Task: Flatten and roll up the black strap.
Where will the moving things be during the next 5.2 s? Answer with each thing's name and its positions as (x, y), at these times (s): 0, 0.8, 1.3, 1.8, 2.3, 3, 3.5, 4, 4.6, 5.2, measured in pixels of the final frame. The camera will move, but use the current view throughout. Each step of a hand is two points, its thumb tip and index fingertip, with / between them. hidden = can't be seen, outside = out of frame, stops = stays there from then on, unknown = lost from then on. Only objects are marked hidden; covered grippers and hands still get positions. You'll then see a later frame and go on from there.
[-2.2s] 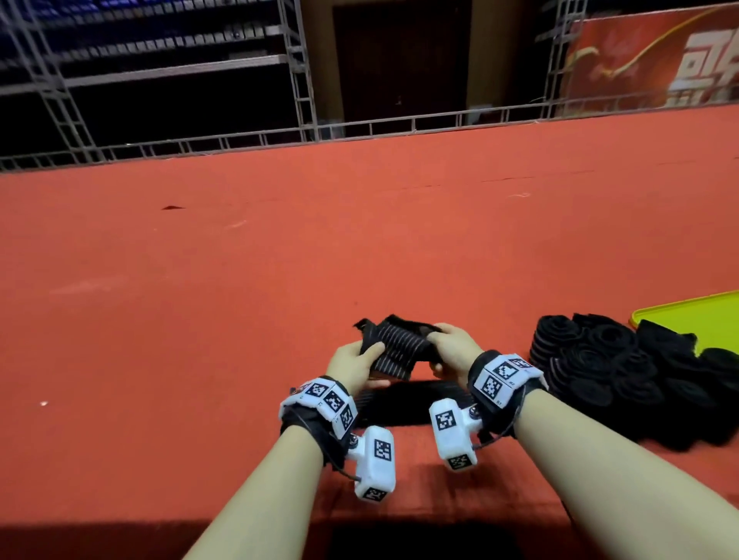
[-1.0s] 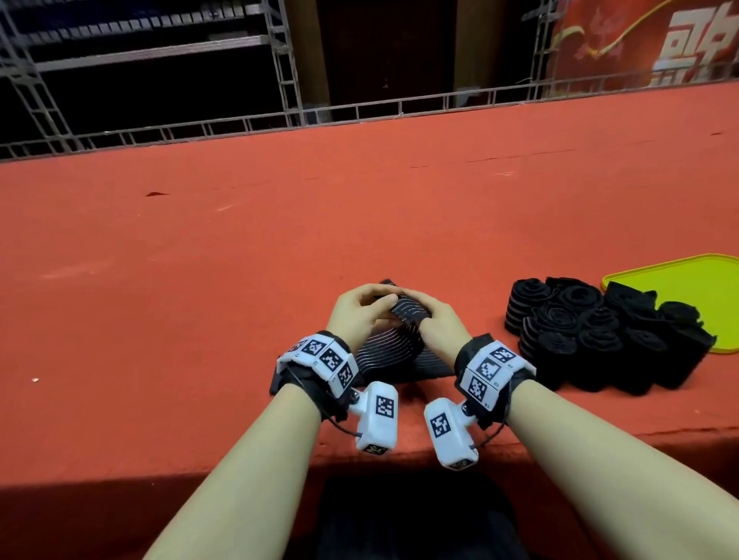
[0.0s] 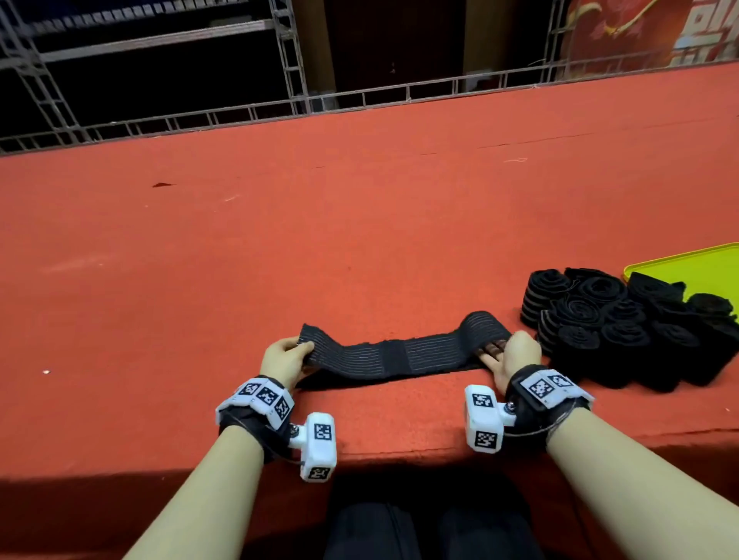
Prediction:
black strap with thin grey stripes: (396, 358) (391, 357) (389, 357) (388, 357) (388, 358) (388, 356) (383, 357) (396, 356) (380, 353) (379, 353)
left hand: (312, 346)/(317, 343) (285, 356)/(288, 357) (284, 361)/(285, 362) (276, 367)/(282, 364) (284, 367)/(281, 369) (349, 363)/(351, 362) (353, 363)/(356, 360) (385, 341)/(388, 347) (439, 357)/(442, 349) (445, 361)/(460, 351)
right hand: (510, 335)/(502, 332) (504, 334)/(515, 328) (510, 338)/(515, 335) (512, 338)/(515, 335) (511, 344)/(512, 335) (508, 336)/(509, 335) (512, 344)/(514, 340) (514, 343)/(510, 337) (492, 342)/(485, 340) (496, 348)/(494, 339)

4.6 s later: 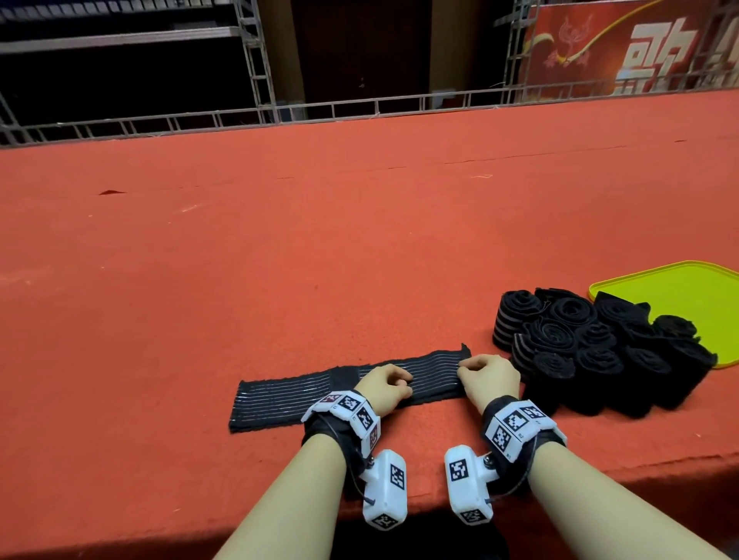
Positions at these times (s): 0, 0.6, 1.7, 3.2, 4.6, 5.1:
black strap with thin grey stripes: (346, 383) (345, 383) (342, 382) (337, 387) (319, 391) (314, 392)
left hand: (410, 386)/(414, 377) (417, 390)/(432, 378) (412, 383)/(422, 373) (406, 393)/(408, 366) (389, 401)/(395, 374) (362, 391)/(363, 364)
right hand: (465, 367)/(458, 365) (469, 374)/(467, 365) (455, 374)/(461, 368) (429, 368)/(442, 368) (398, 369)/(409, 377) (389, 381)/(403, 381)

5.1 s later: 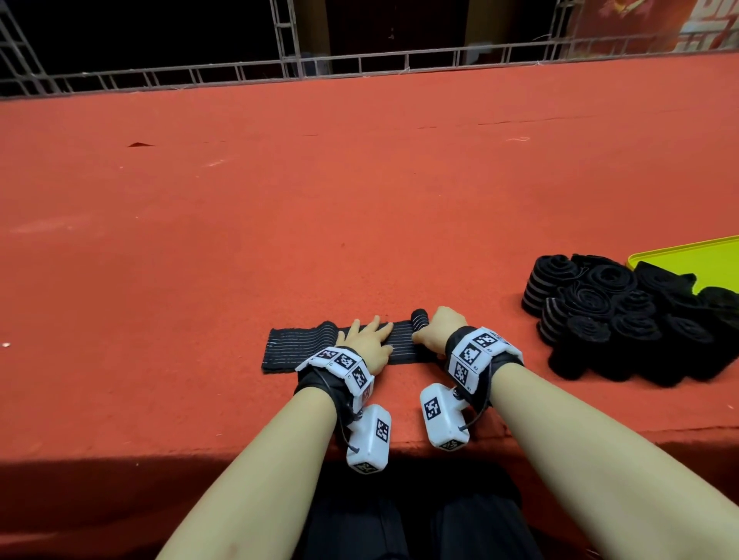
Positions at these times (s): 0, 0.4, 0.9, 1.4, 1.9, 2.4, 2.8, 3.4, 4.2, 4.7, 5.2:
black strap with thin grey stripes: (342, 342) (359, 344) (354, 344) (354, 345) (353, 345) (352, 345) (352, 345) (363, 343) stops
left hand: (388, 344)/(390, 320) (325, 346)/(334, 319) (308, 347)/(282, 328) (286, 343)/(277, 327) (286, 342)/(267, 336) (276, 353)/(261, 341) (270, 352)/(263, 322) (354, 361)/(364, 342) (359, 347)/(366, 339) (347, 349)/(354, 341) (361, 330)/(353, 341)
right hand: (415, 336)/(429, 337) (408, 336)/(422, 333) (408, 336)/(423, 332) (407, 336)/(422, 332) (407, 338)/(423, 331) (407, 337)/(423, 329) (410, 337)/(420, 331) (415, 333)/(421, 325) (388, 336)/(401, 333) (374, 336)/(389, 334) (374, 336)/(380, 337)

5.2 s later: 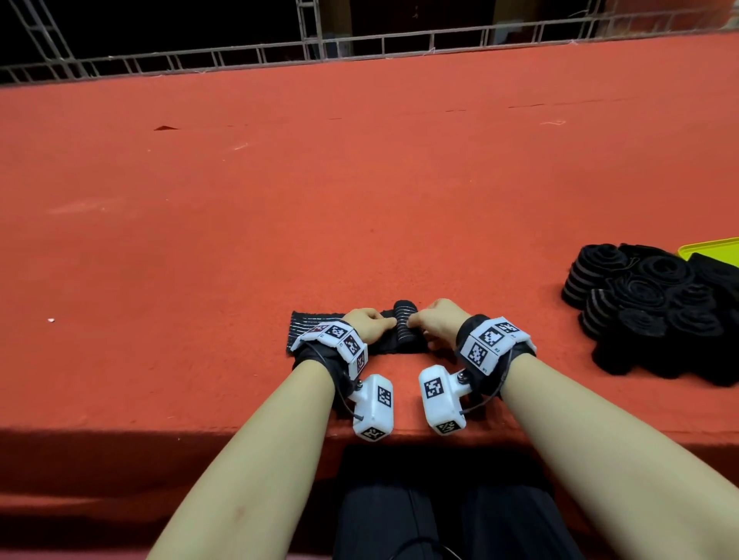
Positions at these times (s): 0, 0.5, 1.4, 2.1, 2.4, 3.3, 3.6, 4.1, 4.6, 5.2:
black strap with thin grey stripes: (398, 330) (393, 330) (361, 333) (342, 333) (338, 333) (335, 335) (331, 335) (328, 335) (320, 334) (306, 336)
left hand: (395, 317)/(386, 327) (387, 327)/(386, 329) (310, 331)/(313, 322) (310, 327)/(296, 318) (305, 338)/(293, 329) (296, 335)/(301, 323) (298, 336)/(302, 323) (291, 334)/(295, 323) (295, 333)/(289, 314) (291, 327)/(290, 317)
right hand: (409, 323)/(415, 324) (396, 322)/(415, 316) (378, 313)/(388, 318) (362, 325)/(384, 306) (362, 326)/(384, 306) (362, 321)/(375, 316) (348, 323)/(367, 320) (335, 324)/(357, 324) (323, 324)/(342, 327) (299, 329)/(314, 331)

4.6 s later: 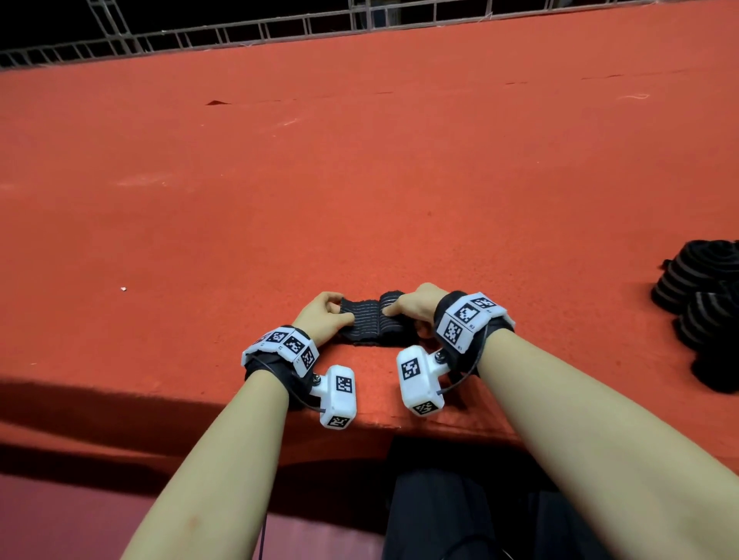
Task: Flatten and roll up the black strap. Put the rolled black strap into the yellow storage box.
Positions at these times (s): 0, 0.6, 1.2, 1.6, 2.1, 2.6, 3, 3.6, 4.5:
black strap with thin grey stripes: (379, 320) (365, 321) (357, 317) (378, 307) (588, 313) outside outside outside outside
rolled black strap: (722, 360) (722, 360) (722, 360) (722, 360) (722, 360) (728, 356) (732, 352) (724, 366) (712, 374)
left hand: (352, 317)/(346, 297) (350, 310)/(348, 300) (369, 294)/(353, 312) (375, 299)/(374, 294) (610, 323)/(584, 306) outside outside outside outside
right hand: (384, 310)/(403, 314) (359, 314)/(375, 317) (354, 317)/(372, 317) (360, 327)/(353, 315) (567, 339)/(553, 321) outside outside outside outside

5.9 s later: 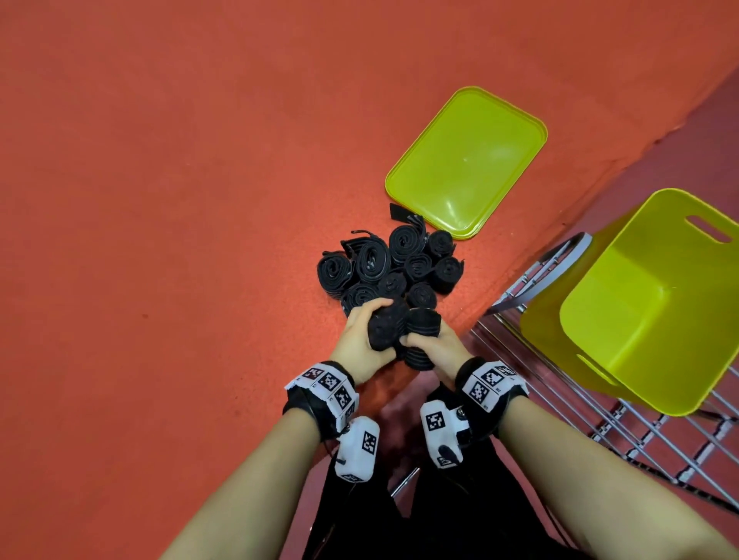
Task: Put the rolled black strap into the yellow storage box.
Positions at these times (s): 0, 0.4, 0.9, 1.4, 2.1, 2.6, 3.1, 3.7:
black strap with thin grey stripes: (421, 333) (422, 309) (503, 302) (707, 311) (617, 340) (579, 350) (574, 356) (585, 355)
rolled black strap: (382, 330) (369, 304) (444, 281) (658, 271) (598, 328) (570, 337) (565, 342) (573, 339)
rolled black strap: (400, 314) (393, 285) (465, 290) (664, 289) (602, 332) (573, 341) (566, 348) (577, 344)
left hand: (389, 348)/(390, 305) (391, 320)/(370, 280) (464, 312)/(472, 264) (666, 305)/(673, 262) (585, 325)/(601, 315) (554, 341)/(567, 328) (553, 340)/(561, 338) (572, 327)/(566, 330)
right hand: (398, 342)/(405, 320) (390, 324)/(404, 293) (462, 310)/(484, 285) (660, 301)/(683, 294) (612, 348)/(625, 336) (568, 356)/(581, 353) (576, 363)/(567, 351) (597, 356)/(588, 360)

